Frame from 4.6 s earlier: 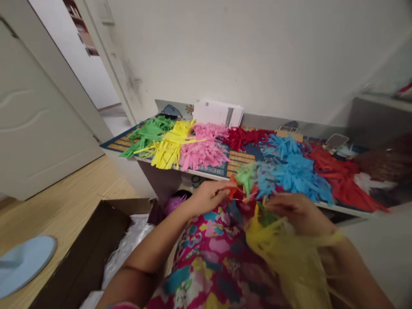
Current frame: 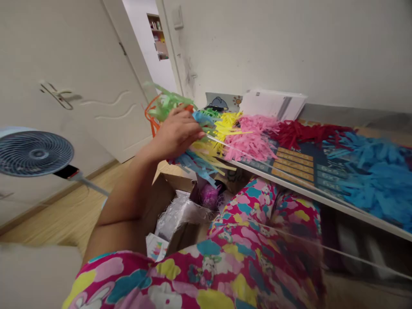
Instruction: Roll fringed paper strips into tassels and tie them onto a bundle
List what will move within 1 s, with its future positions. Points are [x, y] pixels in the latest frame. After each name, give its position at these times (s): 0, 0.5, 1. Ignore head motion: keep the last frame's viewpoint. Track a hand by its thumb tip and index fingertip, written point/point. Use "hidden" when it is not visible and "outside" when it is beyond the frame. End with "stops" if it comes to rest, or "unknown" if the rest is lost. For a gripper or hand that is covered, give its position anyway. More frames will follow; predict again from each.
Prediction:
multicolored paper tassel bundle on a white string: [185, 137] [178, 162] [263, 204]
left hand: [206, 137]/[198, 139] [197, 151]/[192, 157] [286, 220]/[273, 215]

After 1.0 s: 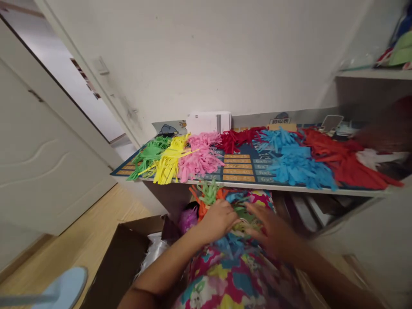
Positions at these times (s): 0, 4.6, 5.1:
multicolored paper tassel bundle on a white string: [222, 215] [181, 211] [195, 206]
left hand: [241, 221]/[234, 221] [187, 216]/[187, 201] [190, 214]/[192, 203]
right hand: [248, 228]/[244, 213] [250, 221]/[252, 196] [215, 237]/[216, 240]

